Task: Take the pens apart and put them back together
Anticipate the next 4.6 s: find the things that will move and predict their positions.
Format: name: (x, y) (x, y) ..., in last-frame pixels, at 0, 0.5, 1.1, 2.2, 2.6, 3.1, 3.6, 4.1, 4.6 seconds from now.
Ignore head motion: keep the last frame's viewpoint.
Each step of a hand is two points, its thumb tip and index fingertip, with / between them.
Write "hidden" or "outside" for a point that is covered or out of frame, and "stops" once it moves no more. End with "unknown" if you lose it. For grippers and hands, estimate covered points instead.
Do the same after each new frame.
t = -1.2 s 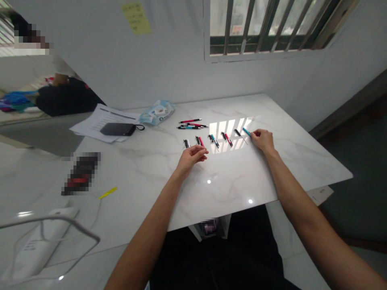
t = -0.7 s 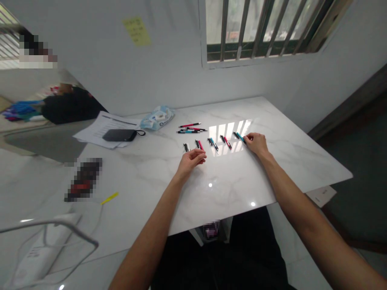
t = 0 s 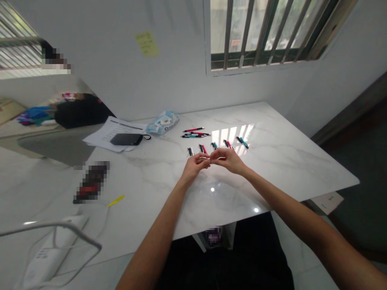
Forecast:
red pen barrel: (197, 134) (197, 134) (197, 134) (204, 157) (206, 158) (202, 153) (204, 155) (205, 160) (209, 165)
black pen grip: (206, 135) (206, 135) (206, 135) (210, 153) (211, 153) (206, 146) (208, 148) (211, 154) (217, 150)
small silver pen tip: hidden hidden hidden (213, 150) (214, 149) (243, 152) (234, 154) (246, 157) (246, 157)
left hand: (213, 161)/(210, 158) (210, 157)/(209, 156) (200, 153)/(200, 153) (205, 157)/(208, 154) (208, 156)/(211, 159) (206, 153)/(207, 153) (209, 155)/(207, 153) (214, 159)/(212, 158) (215, 159)/(213, 158)
right hand: (209, 163)/(210, 160) (241, 143)/(236, 142) (219, 137)/(217, 137) (212, 148)/(216, 154) (213, 148)/(214, 147) (245, 154)/(241, 152) (233, 153)/(235, 153) (203, 148)/(219, 155) (205, 151)/(216, 154)

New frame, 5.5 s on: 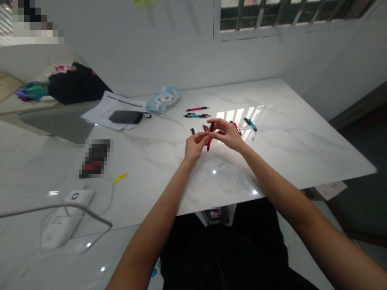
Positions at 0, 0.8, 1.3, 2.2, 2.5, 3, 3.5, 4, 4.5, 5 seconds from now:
red pen barrel: (209, 143) (211, 142) (210, 142) (210, 143) (212, 143) (213, 143) (211, 143) (214, 146) (206, 140) (199, 136)
black pen grip: (212, 127) (211, 127) (212, 126) (212, 122) (230, 86) (258, 137) (253, 138) stops
thin pen refill: hidden hidden hidden hidden hidden hidden hidden (217, 136) (217, 143) (260, 143)
left hand: (212, 135)/(211, 134) (213, 136)/(211, 134) (213, 136)/(211, 134) (214, 137)/(211, 136) (215, 138)/(213, 136) (217, 138)/(215, 137) (216, 137)/(213, 136) (220, 142)/(217, 139) (219, 140)/(217, 140) (210, 137)/(208, 134)
right hand: (209, 134)/(207, 123) (210, 134)/(207, 123) (210, 132)/(208, 122) (211, 129)/(210, 116) (226, 98)/(229, 85) (260, 141)/(259, 135) (254, 138)/(254, 134) (217, 135)/(218, 135) (217, 145)/(217, 144) (258, 141)/(257, 139)

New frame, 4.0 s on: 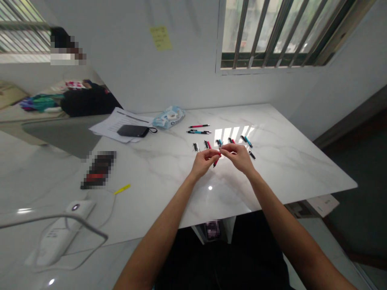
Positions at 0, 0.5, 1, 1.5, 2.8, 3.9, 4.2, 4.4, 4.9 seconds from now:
red pen barrel: (216, 160) (209, 154) (203, 150) (207, 152) (215, 170) (213, 157) (221, 159) (222, 160) (229, 159)
thin pen refill: (220, 151) (220, 157) (257, 158) (259, 160) (261, 164) stops
left hand: (222, 156)/(219, 154) (221, 155)/(219, 154) (213, 151)/(211, 149) (214, 158)/(213, 152) (222, 177)/(228, 164) (215, 151)/(214, 148) (218, 153)/(214, 152) (220, 154)/(215, 154) (225, 164)/(222, 162)
right hand: (219, 150)/(220, 150) (219, 158)/(219, 158) (255, 156)/(254, 155) (262, 162)/(259, 159) (221, 176)/(213, 170) (254, 159)/(249, 153) (232, 165)/(231, 159) (225, 163)/(226, 159) (235, 157)/(235, 156)

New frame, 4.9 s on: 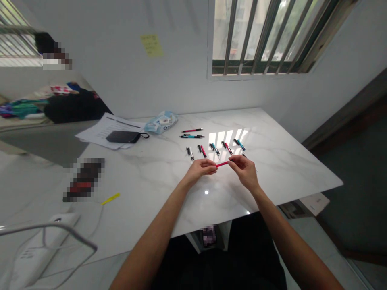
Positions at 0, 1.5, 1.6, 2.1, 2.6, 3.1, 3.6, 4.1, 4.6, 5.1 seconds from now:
red pen barrel: (223, 164) (253, 160) stops
white pen barrel: hidden hidden hidden (189, 136) (189, 136) (189, 136) (195, 129) (203, 159) stops
black pen grip: hidden hidden hidden (199, 137) (199, 137) (199, 137) (206, 130) (211, 154) stops
small silver pen tip: hidden hidden hidden hidden hidden hidden (213, 130) (215, 152) stops
left hand: (219, 168)/(216, 167) (220, 170)/(217, 169) (221, 173)/(218, 172) (220, 169)/(221, 165) (210, 160)/(211, 157) (195, 155)/(197, 154) (197, 155)/(198, 148) (209, 158)/(208, 154) (210, 157)/(210, 155) (207, 153)/(208, 162)
right hand: (228, 161)/(228, 160) (228, 171)/(227, 167) (220, 173)/(220, 171) (246, 161)/(243, 161) (244, 159)/(242, 157) (207, 138)/(205, 136) (213, 129)/(213, 133) (213, 147)/(218, 157) (210, 149)/(213, 151) (211, 150)/(212, 148)

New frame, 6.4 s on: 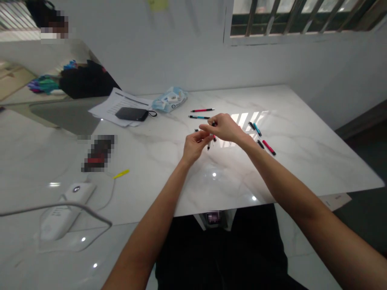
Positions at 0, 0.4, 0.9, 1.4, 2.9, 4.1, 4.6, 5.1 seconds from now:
white pen barrel: (210, 141) (200, 134) (204, 135) (206, 136) (211, 139) (218, 150) (216, 151) (209, 143)
black pen grip: (214, 124) (198, 118) (204, 120) (205, 120) (231, 84) hidden hidden (247, 150)
thin pen refill: hidden hidden hidden hidden (211, 125) (223, 140) (226, 140) (225, 148)
left hand: (216, 137)/(212, 137) (202, 127)/(201, 126) (205, 128)/(206, 128) (208, 130)/(208, 130) (214, 134)/(214, 134) (225, 143)/(223, 142) (227, 146)/(226, 145) (225, 143)/(223, 141)
right hand: (198, 126)/(215, 132) (195, 126)/(195, 122) (199, 127)/(197, 117) (203, 130)/(198, 122) (226, 97)/(226, 82) (225, 143)/(225, 139) (229, 137)/(227, 137) (224, 151)/(220, 150)

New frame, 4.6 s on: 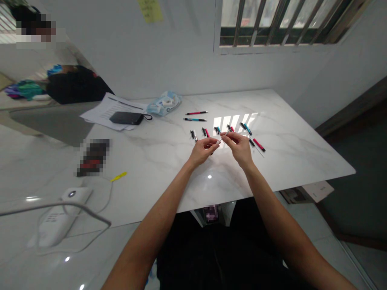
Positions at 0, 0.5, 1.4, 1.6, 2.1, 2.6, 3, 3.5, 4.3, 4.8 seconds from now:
white pen barrel: (212, 148) (205, 141) (203, 140) (203, 141) (205, 143) (208, 144) (210, 145) (206, 146) (222, 145) (229, 144)
thin pen refill: (220, 139) (219, 147) (246, 153) (246, 155) (245, 156) hidden hidden hidden hidden hidden
left hand: (221, 144)/(220, 144) (219, 142)/(217, 140) (219, 143)/(215, 139) (219, 144)/(216, 140) (221, 147)/(218, 141) (224, 150)/(224, 140) (224, 148)/(224, 140) (213, 140)/(214, 133) (216, 139)/(212, 140) (224, 150)/(221, 147)
right hand: (223, 136)/(221, 136) (218, 150)/(215, 148) (246, 150)/(245, 147) (245, 154)/(243, 149) (245, 154)/(241, 149) (221, 156)/(216, 147) (224, 153)/(219, 148) (239, 150)/(234, 148) (230, 153)/(229, 148) (229, 142)/(229, 142)

